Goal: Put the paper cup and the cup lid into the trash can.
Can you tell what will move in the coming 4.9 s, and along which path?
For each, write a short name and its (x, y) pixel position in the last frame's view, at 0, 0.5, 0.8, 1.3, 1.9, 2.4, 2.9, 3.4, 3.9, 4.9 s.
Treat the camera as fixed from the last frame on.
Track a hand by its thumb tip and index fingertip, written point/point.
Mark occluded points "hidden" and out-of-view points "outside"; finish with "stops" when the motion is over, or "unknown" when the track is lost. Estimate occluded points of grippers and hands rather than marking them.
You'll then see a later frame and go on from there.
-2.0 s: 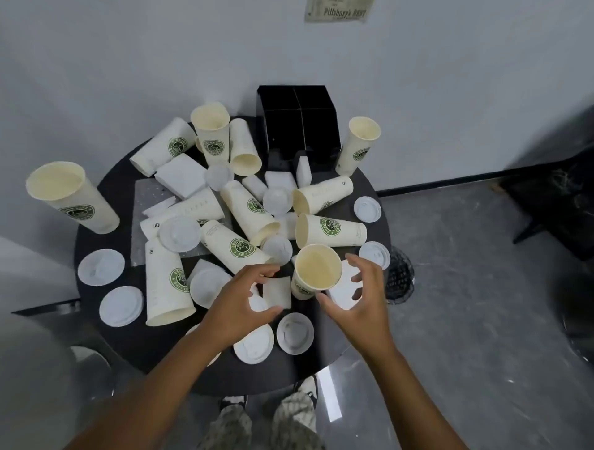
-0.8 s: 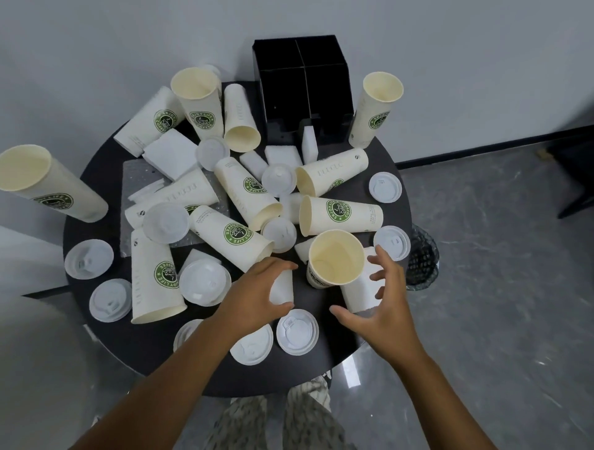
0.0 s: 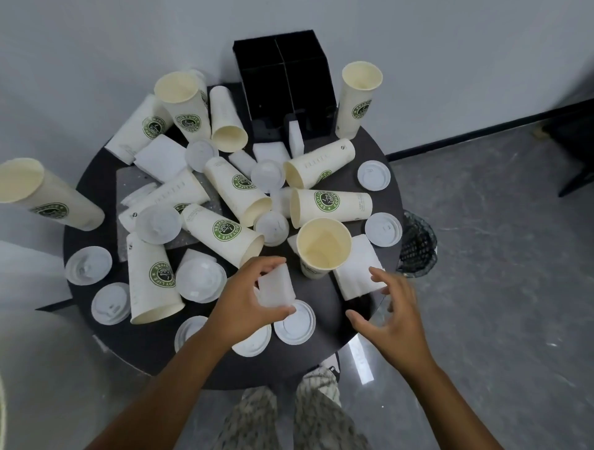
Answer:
small white foam block: (276, 286) (319, 324) (328, 319) (371, 331) (469, 279) (446, 243) (414, 239) (420, 232) hidden hidden
large white foam square: (358, 266) (358, 266) (355, 260) (406, 291) (475, 279) (421, 253) (386, 247) (386, 247) (386, 247) hidden
left hand: (293, 308)/(284, 259) (337, 347)/(319, 298) (348, 341)/(325, 294) (393, 358)/(372, 302) (492, 302)/(472, 258) (466, 251)/(440, 228) (428, 249)/(411, 228) (434, 239)/(417, 217) (480, 242)/(454, 211) (300, 268)/(278, 236)
right hand: (349, 315)/(368, 274) (351, 300)/(385, 268) (344, 291)/(383, 261) (400, 339)/(443, 298) (497, 315)/(533, 280) (454, 266)/(466, 237) (422, 259)/(433, 230) (438, 254)/(450, 225) (490, 238)/(498, 196) (368, 246)/(363, 211)

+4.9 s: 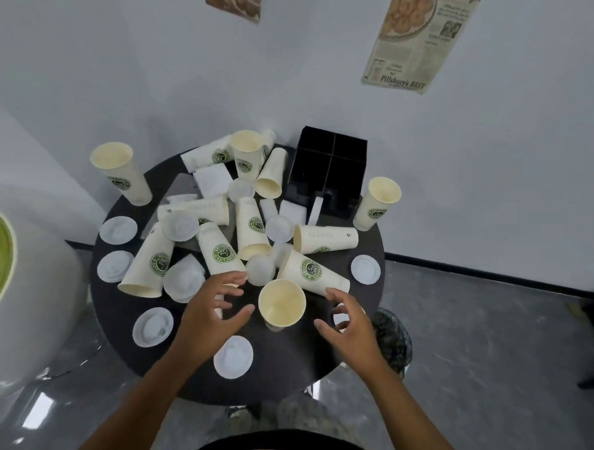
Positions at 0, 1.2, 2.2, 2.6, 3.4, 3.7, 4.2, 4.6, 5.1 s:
rectangular white foam strip: (287, 294) (287, 294) (258, 286) (239, 271) (245, 243) (248, 245) (262, 227) (270, 219) (259, 223)
paper cup with green logo: (326, 238) (326, 238) (326, 238) (326, 238) (326, 238) (323, 239) (315, 227) (333, 228) (332, 226)
left hand: (250, 311)/(245, 278) (280, 304)/(280, 279) (249, 299)/(251, 271) (231, 290)/(227, 264) (239, 259)/(232, 235) (244, 259)/(235, 236) (257, 243)/(248, 219) (266, 234)/(258, 212) (256, 238)/(248, 217)
right hand: (317, 323)/(327, 292) (297, 306)/(308, 282) (301, 293)/(309, 269) (298, 271)/(307, 246) (299, 245)/(303, 218) (306, 252)/(302, 220) (309, 238)/(315, 202) (325, 238)/(347, 207) (323, 241)/(350, 206)

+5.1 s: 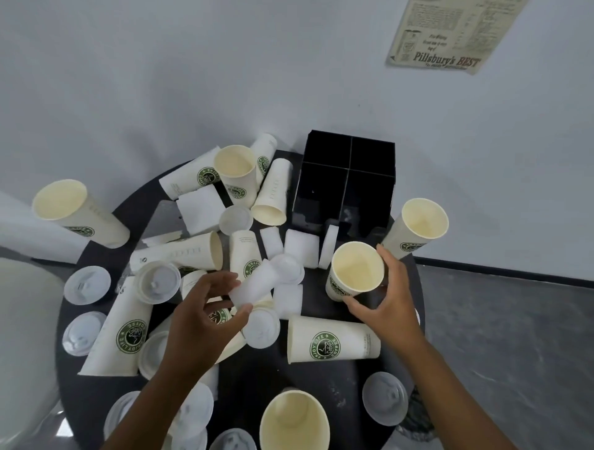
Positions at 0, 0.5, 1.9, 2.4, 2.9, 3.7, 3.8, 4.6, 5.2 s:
rectangular white foam strip: (253, 285) (239, 287) (236, 282) (220, 277) (313, 311) (486, 381) (476, 375) (447, 382) (487, 405)
small white foam square: (288, 301) (288, 301) (287, 301) (277, 292) (382, 361) (477, 401) (467, 399) (456, 406) hidden
left hand: (250, 310)/(237, 281) (236, 310)/(221, 283) (233, 302)/(223, 275) (217, 300)/(201, 272) (297, 335)/(293, 298) (467, 385)/(483, 368) (461, 378)/(474, 364) (436, 389)/(442, 372) (488, 386)/(484, 362)
right hand: (344, 300)/(379, 249) (273, 323)/(280, 285) (285, 299)/(287, 287) (277, 291)/(282, 274) (378, 356)/(393, 344) (471, 404)/(486, 399) (463, 402)/(474, 397) (454, 411)/(472, 396) (500, 404)/(515, 386)

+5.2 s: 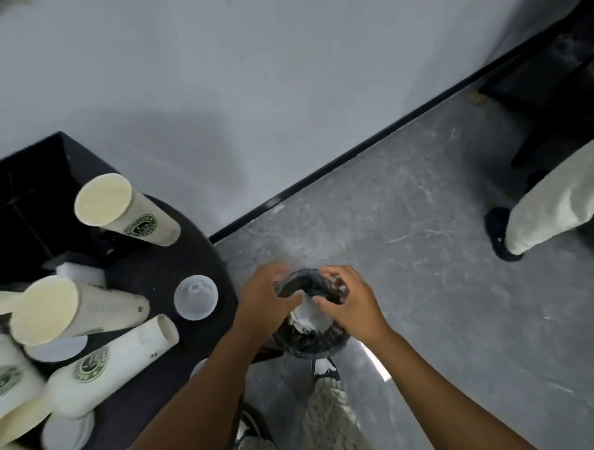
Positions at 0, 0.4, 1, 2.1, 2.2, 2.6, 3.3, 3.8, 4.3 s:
thin white foam slab: (65, 290) (65, 290) (65, 290) (65, 290) (65, 290) (70, 295) (23, 289) outside outside
medium white foam block: (81, 275) (81, 275) (81, 275) (81, 275) (81, 275) (81, 275) (81, 275) (76, 301) (84, 302)
left hand: (300, 292)/(290, 273) (194, 299)/(184, 250) outside (17, 336)/(19, 305) (22, 336)/(24, 306) (26, 340)/(28, 311) outside (55, 313)/(31, 296) (72, 313)/(40, 299)
right hand: (316, 300)/(319, 275) (220, 317)/(210, 261) outside (42, 272)/(18, 277) (54, 274)/(32, 280) (71, 276)/(51, 287) (25, 264)/outside outside outside

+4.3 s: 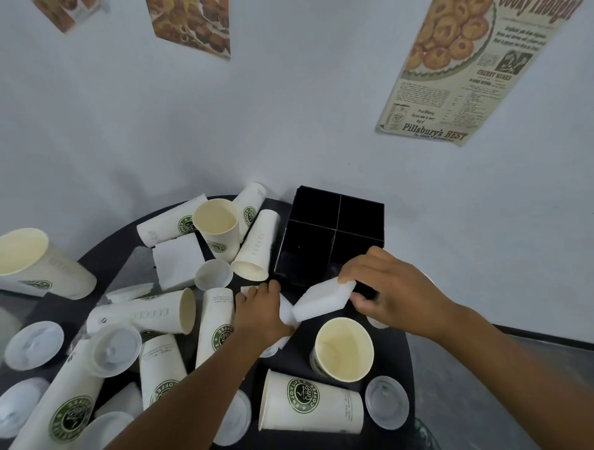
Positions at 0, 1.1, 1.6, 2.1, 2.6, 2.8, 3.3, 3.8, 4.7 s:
thin white foam slab: (324, 299) (475, 413) outside outside outside outside outside outside hidden
medium white foam block: (287, 313) (407, 414) outside outside outside outside outside hidden hidden
left hand: (293, 326)/(277, 293) (381, 405)/(395, 375) outside outside outside outside outside outside/(528, 412) (143, 365)/(123, 328)
right hand: (355, 296)/(340, 282) outside outside outside outside outside outside outside (225, 321)/(232, 286)

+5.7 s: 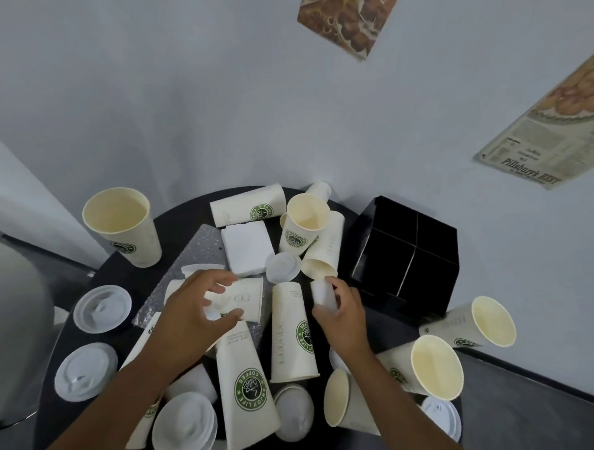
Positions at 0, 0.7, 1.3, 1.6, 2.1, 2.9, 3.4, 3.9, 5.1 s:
narrow white foam block: (323, 295) (318, 290) (318, 291) (322, 291) (341, 305) (592, 423) outside outside outside
thick white foam square: (248, 248) (248, 248) (253, 246) (255, 244) (251, 239) (490, 368) outside outside outside
left hand: (240, 314)/(238, 280) (252, 261)/(252, 225) (264, 272)/(257, 220) (261, 271)/(253, 212) (262, 273)/(242, 205) outside/(501, 312) outside outside outside
right hand: (316, 307)/(324, 280) (310, 306)/(322, 275) (310, 309)/(323, 276) (314, 310)/(326, 277) (332, 325)/(348, 288) outside outside outside outside

